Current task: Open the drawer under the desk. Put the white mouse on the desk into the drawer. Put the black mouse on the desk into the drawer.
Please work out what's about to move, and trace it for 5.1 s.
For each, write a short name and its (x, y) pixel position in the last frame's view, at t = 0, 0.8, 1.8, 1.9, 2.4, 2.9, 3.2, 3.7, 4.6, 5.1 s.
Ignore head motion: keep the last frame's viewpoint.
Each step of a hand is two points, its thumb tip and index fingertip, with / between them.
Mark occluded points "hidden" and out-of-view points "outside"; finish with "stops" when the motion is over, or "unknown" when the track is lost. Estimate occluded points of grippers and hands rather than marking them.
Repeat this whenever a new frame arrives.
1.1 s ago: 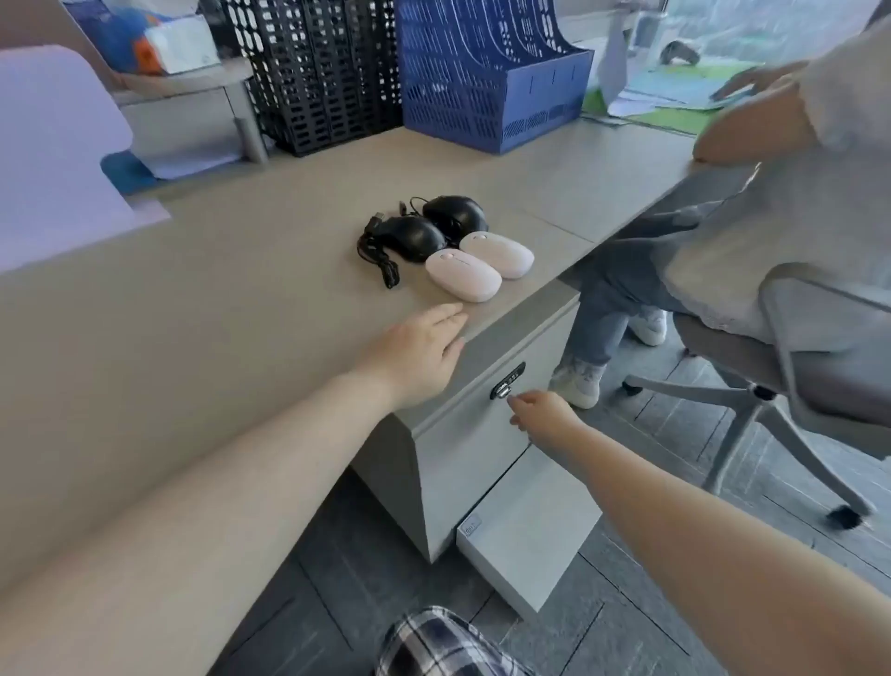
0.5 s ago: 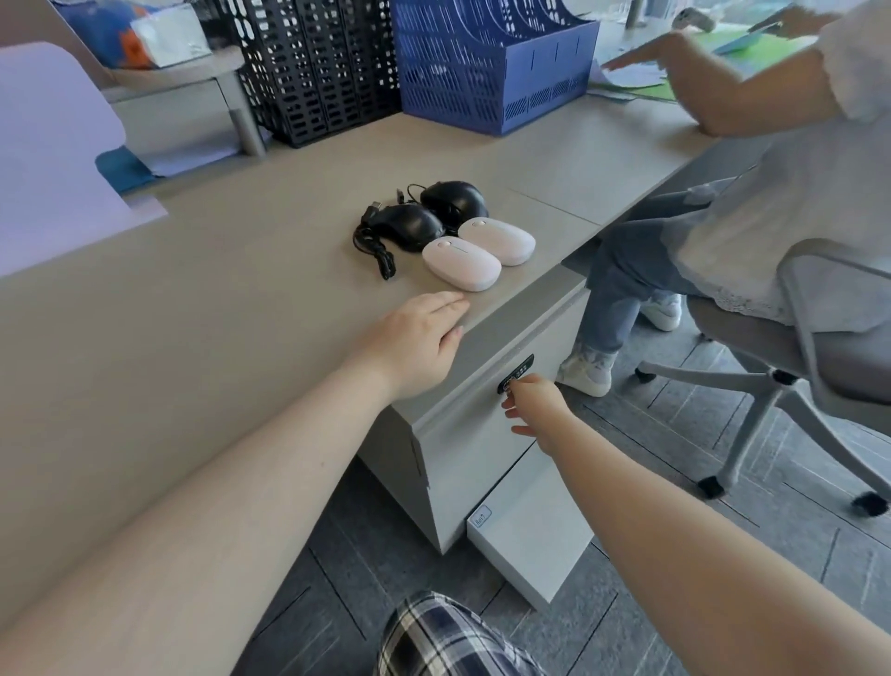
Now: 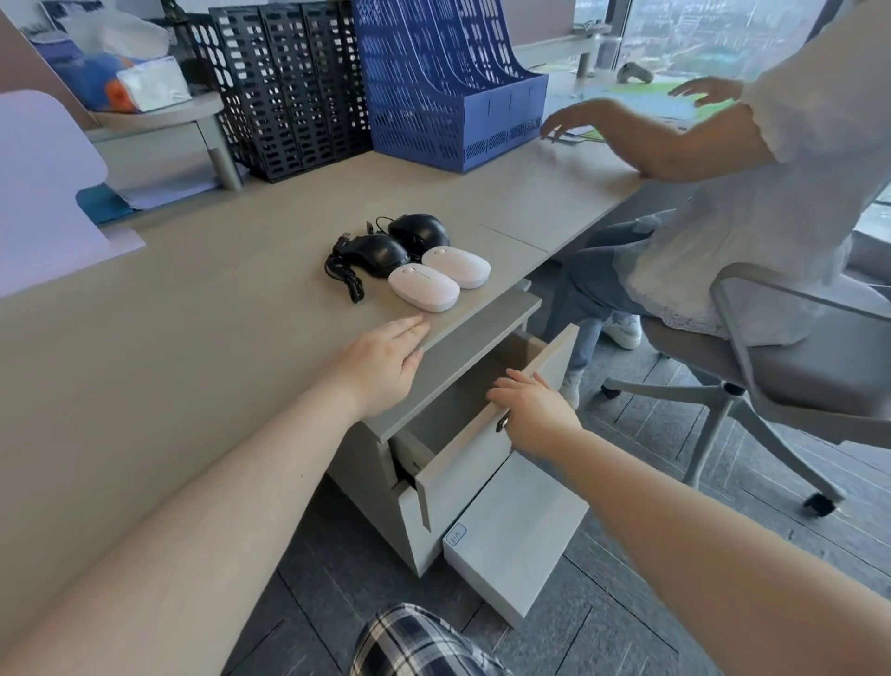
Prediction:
beige drawer with lock: (480, 415) (544, 480) (553, 477) stops
white wireless mouse: (423, 287) (423, 287) (423, 287) (423, 287) (427, 288) (503, 351) (504, 405) (501, 448) (487, 441) (487, 441)
white wireless mouse: (457, 266) (457, 266) (457, 266) (457, 266) (462, 270) (554, 350) (532, 392) (512, 417) stops
left hand: (417, 351)/(424, 324) (412, 358)/(415, 320) (453, 313)/(402, 275) (459, 308)/(401, 277) (456, 297)/(399, 276) (527, 380)/(465, 312) (529, 425)/(472, 371) (505, 468)/(464, 417) (492, 337)/(488, 340) (418, 279)/(363, 236)
right hand: (517, 413)/(484, 392) (633, 463)/(666, 488) (476, 273)/(489, 251) (456, 266)/(474, 235) (453, 278)/(476, 243) (542, 352)/(565, 333) (524, 402)/(539, 378) (510, 434)/(522, 399) (526, 319)/(525, 335) (431, 254)/(447, 220)

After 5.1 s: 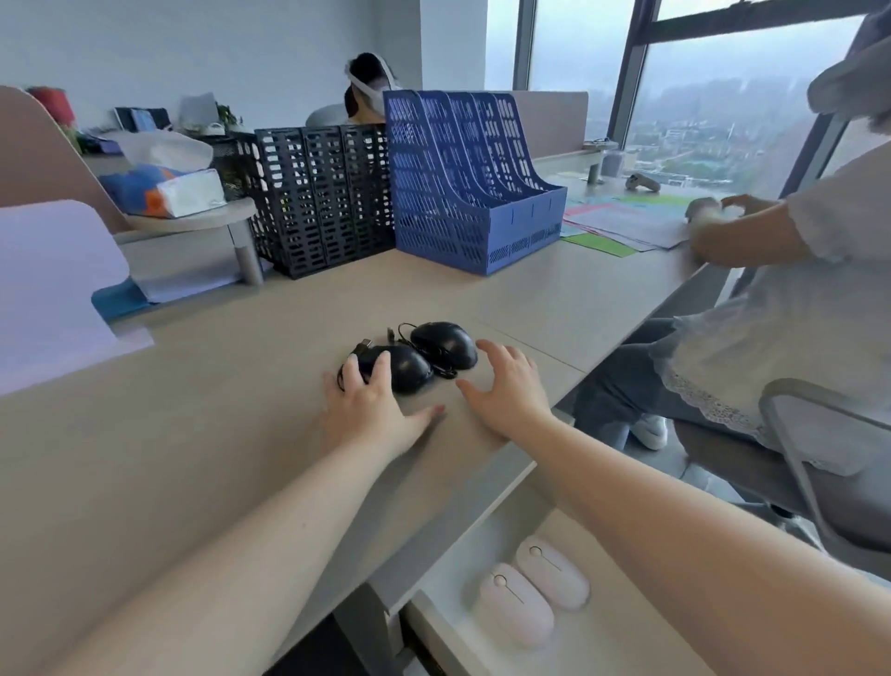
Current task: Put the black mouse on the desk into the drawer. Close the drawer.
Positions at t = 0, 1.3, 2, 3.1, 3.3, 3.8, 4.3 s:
beige drawer with lock: (585, 613) (585, 613) (585, 613) (585, 613) (585, 613) (585, 613) (606, 670)
black wired mouse: (394, 368) hidden hidden outside outside outside outside
black wired mouse: (443, 346) (532, 387) (683, 639) (627, 649) (622, 644) (657, 670) (657, 670)
left hand: (445, 404)/(386, 351) (449, 432)/(442, 397) outside/(605, 643) outside/(601, 675) outside/(591, 652) (629, 653)/(590, 608) (559, 498)/(534, 426)
right hand: (460, 375)/(477, 337) (532, 410)/(521, 382) (685, 667)/(660, 629) outside/(621, 619) outside/(617, 620) (678, 621)/(664, 609) (767, 657)/(782, 583)

